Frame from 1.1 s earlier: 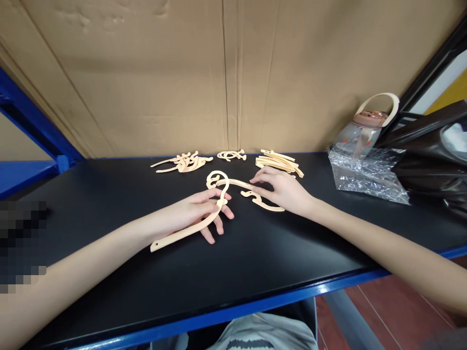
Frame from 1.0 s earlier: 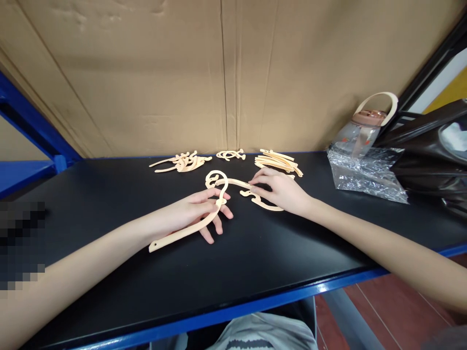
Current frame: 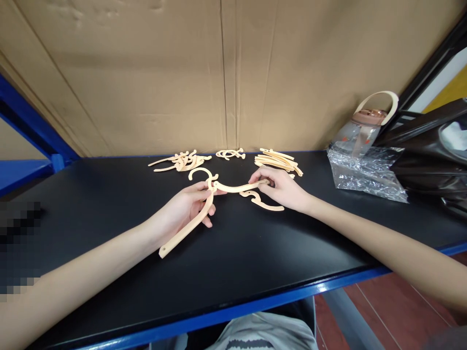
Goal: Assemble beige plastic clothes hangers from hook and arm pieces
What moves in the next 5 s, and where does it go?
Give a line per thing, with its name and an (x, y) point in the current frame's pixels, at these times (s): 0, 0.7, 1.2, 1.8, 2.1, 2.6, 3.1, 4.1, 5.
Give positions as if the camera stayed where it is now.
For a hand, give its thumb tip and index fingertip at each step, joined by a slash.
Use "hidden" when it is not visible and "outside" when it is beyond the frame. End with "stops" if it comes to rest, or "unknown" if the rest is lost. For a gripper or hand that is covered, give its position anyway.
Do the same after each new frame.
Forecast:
beige hanger hook with attached arm: (203, 213) (209, 217) (212, 222) (212, 223) (212, 224) (212, 225) (214, 225) (214, 222) (216, 227)
long beige hanger arm: (247, 187) (252, 197) (257, 189) (259, 192) (255, 193) (256, 195) (253, 196) (254, 199) (255, 206)
left hand: (218, 194)/(223, 189) (228, 199)/(233, 201) (231, 204)/(234, 207) (231, 205)/(235, 208) (232, 204)/(235, 209) (231, 205)/(232, 211) (233, 206)/(239, 206) (232, 200)/(235, 206) (235, 208)/(236, 221)
right hand: (260, 186)/(252, 187) (247, 202)/(243, 197) (247, 194)/(242, 182) (243, 195)/(251, 191) (243, 198)/(258, 200) (243, 199)/(242, 192) (243, 199)/(242, 199) (243, 204)/(243, 201) (243, 212)/(247, 214)

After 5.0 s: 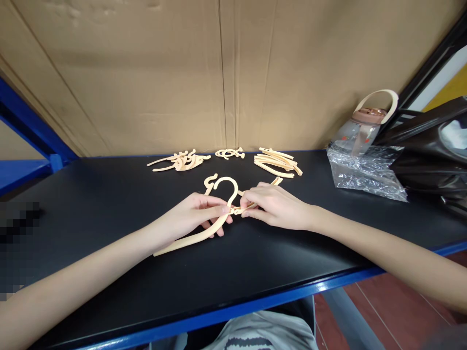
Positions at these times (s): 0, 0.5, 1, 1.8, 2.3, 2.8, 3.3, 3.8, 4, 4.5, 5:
left hand: (235, 208)/(236, 221) (237, 212)/(237, 225) (237, 212)/(240, 223) (235, 211)/(243, 215) (235, 208)/(243, 213) (235, 212)/(244, 216) (236, 213)/(244, 217) (235, 213)/(241, 221) (235, 214)/(239, 222) (236, 216)/(237, 227) (236, 211)/(244, 216)
right hand: (243, 212)/(247, 213) (241, 213)/(243, 212) (243, 218)/(250, 218) (243, 220)/(248, 218) (242, 222)/(245, 219) stops

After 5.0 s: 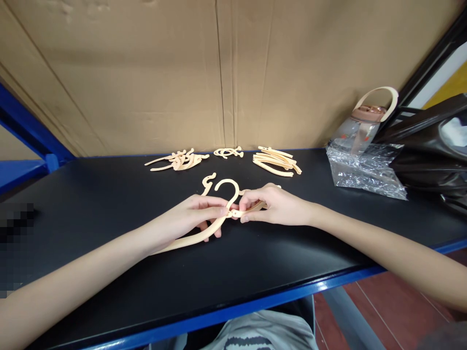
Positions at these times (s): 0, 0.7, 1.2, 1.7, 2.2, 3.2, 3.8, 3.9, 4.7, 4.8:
left hand: (234, 211)/(242, 215) (234, 212)/(242, 217) (236, 213)/(245, 218) (237, 217)/(242, 228) (236, 216)/(243, 225) (237, 214)/(242, 226) (238, 215)/(241, 226) (239, 216)/(243, 224) (234, 206)/(239, 208) (234, 206)/(240, 208)

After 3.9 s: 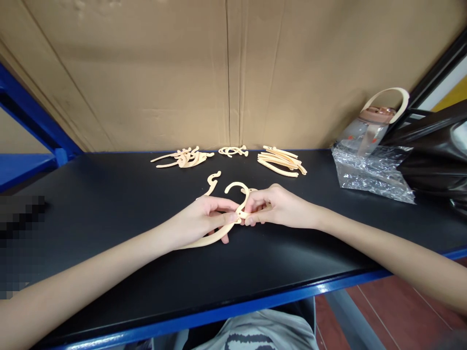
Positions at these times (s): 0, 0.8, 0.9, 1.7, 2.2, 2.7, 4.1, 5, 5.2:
beige hanger hook with attached arm: (223, 230) (219, 223) (219, 223) (217, 222) (219, 224) (219, 225) (219, 224) (224, 231) (218, 225)
left hand: (245, 214)/(248, 223) (240, 204)/(244, 206) (240, 205)/(245, 206) (238, 205)/(247, 206) (240, 207)/(248, 210) (241, 207)/(245, 213) (241, 206)/(250, 209) (246, 211)/(250, 217) (240, 205)/(247, 205)

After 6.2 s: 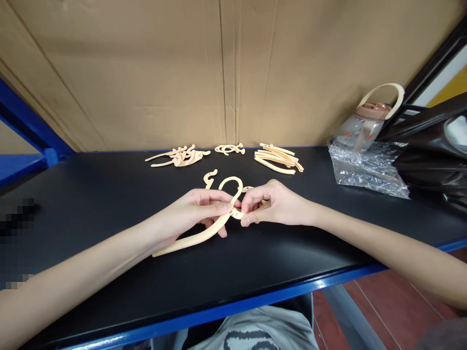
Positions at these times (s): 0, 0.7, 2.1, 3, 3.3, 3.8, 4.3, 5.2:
beige hanger hook with attached arm: (215, 227) (213, 227) (212, 219) (212, 218) (206, 211) (205, 211) (208, 197) (235, 178)
long beige hanger arm: (260, 206) (256, 209) (251, 206) (254, 204) (251, 197) (248, 201) (247, 195) (267, 174)
left hand: (238, 206)/(245, 210) (235, 208)/(235, 213) (235, 201)/(233, 208) (236, 201)/(229, 211) (227, 188)/(225, 198) (233, 199)/(228, 200) (225, 195)/(217, 201) (216, 188)/(218, 185)
right hand: (241, 226)/(245, 222) (234, 223)/(241, 221) (233, 216)/(238, 212) (233, 209)/(239, 203) (240, 206)/(243, 197) (241, 207)/(240, 207) (241, 198)/(243, 197) (265, 175)/(274, 178)

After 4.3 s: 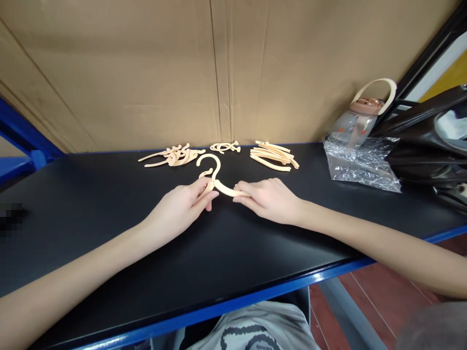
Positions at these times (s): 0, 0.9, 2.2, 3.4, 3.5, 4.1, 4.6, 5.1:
beige hanger hook with attached arm: (202, 196) (230, 177) (232, 180) (241, 196) stops
long beige hanger arm: (242, 193) (262, 172) (270, 170) (284, 172) stops
small notched beige hanger end piece: hidden (256, 196) (251, 209) (233, 221) (234, 221) (236, 211) (230, 201) (204, 201)
left hand: (219, 194)/(212, 201) (210, 187)/(212, 185) (237, 214)/(246, 201) (232, 221)/(231, 206) (231, 223)/(232, 207) (228, 213)/(220, 219) (227, 205)/(232, 195) (221, 199)/(217, 188)
right hand: (236, 197)/(239, 196) (260, 173)/(269, 176) (250, 190)/(244, 182) (246, 197)/(239, 190) stops

